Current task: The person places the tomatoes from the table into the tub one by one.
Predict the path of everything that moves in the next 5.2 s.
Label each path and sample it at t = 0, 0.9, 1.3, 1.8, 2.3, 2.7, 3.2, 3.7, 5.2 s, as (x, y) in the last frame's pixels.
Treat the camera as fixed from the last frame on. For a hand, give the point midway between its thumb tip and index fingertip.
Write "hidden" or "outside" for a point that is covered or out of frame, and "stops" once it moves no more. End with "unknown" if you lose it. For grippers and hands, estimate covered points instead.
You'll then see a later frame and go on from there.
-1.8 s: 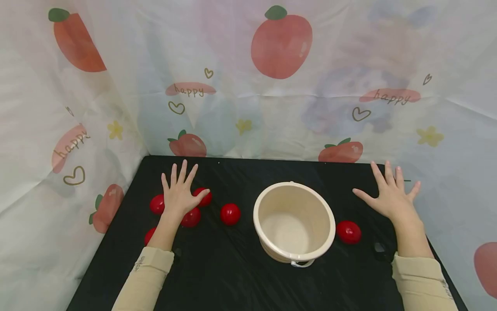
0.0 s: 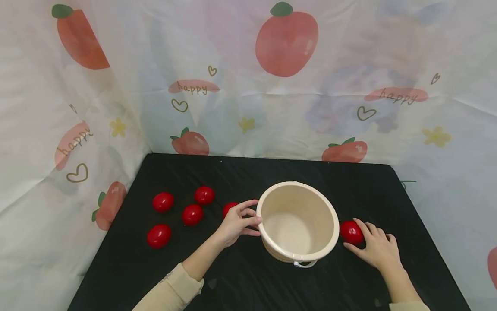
red tomato: (352, 232) (360, 207) (338, 190) (290, 207) (280, 220) stops
right hand: (356, 232) (367, 208) (346, 191) (298, 207) (286, 220) (285, 224) (287, 224) (287, 222) (348, 204)

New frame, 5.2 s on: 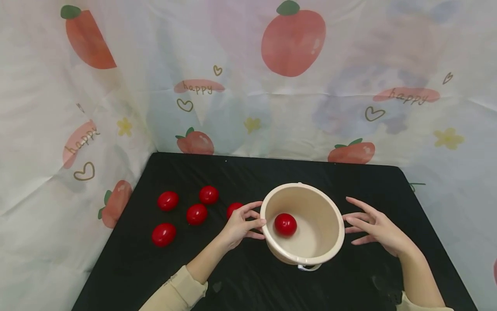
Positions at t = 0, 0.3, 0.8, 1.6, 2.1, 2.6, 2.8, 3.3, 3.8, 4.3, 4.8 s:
red tomato: (164, 234) (164, 234) (164, 234) (164, 234) (164, 234) (164, 234) (164, 235) (172, 221) (225, 192) (276, 196) (307, 218)
right hand: (355, 207) (351, 213) (348, 217) stops

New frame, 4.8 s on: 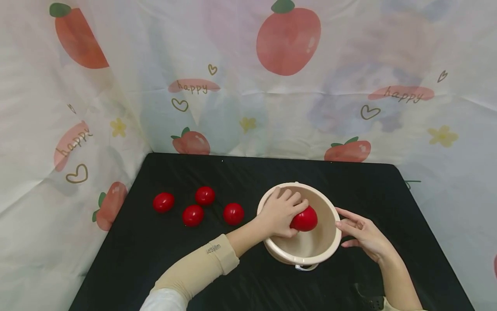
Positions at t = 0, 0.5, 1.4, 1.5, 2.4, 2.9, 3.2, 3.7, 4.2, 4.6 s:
red tomato: (304, 218) (309, 227) (306, 233) stops
red tomato: (163, 202) (163, 202) (163, 202) (163, 202) (163, 202) (163, 202) (163, 202) (163, 202) (164, 201) (176, 185)
left hand: (309, 215) (316, 224) (314, 229) (315, 229) (290, 194) (200, 181) (177, 192) (172, 202) (174, 200) (185, 184)

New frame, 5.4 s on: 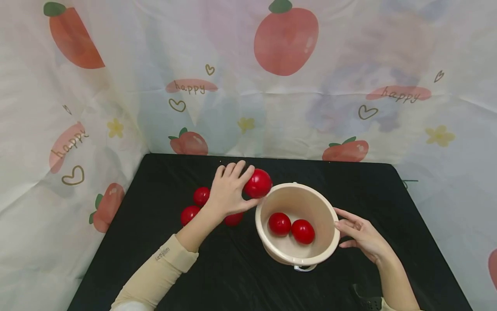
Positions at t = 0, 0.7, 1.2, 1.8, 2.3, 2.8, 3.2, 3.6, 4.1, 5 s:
red tomato: (257, 183) (302, 228) (303, 245) (298, 248) (284, 247) stops
red tomato: (189, 216) (189, 216) (189, 216) (189, 216) (189, 216) (189, 216) (189, 216) (189, 216) (189, 216) (196, 207)
left hand: (265, 183) (310, 227) (313, 242) (306, 244) (313, 242) (277, 200) (222, 195) (203, 208) (201, 215) (207, 204)

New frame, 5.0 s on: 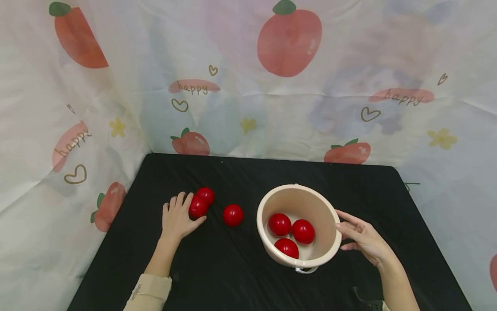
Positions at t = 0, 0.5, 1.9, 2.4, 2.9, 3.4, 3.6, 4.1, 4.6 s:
red tomato: (198, 207) (233, 190) (308, 242) (307, 246) stops
left hand: (209, 204) (243, 190) (317, 241) (315, 245) (316, 228) (264, 190) (250, 196) (241, 213) (241, 214)

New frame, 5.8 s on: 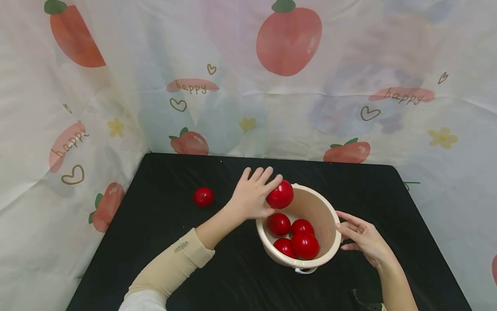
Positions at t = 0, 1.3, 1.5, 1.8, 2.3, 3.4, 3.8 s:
red tomato: (280, 194) (298, 219) (296, 218) (294, 216) stops
left hand: (285, 192) (306, 217) (304, 216) (305, 216) (282, 186) (214, 196) (213, 196)

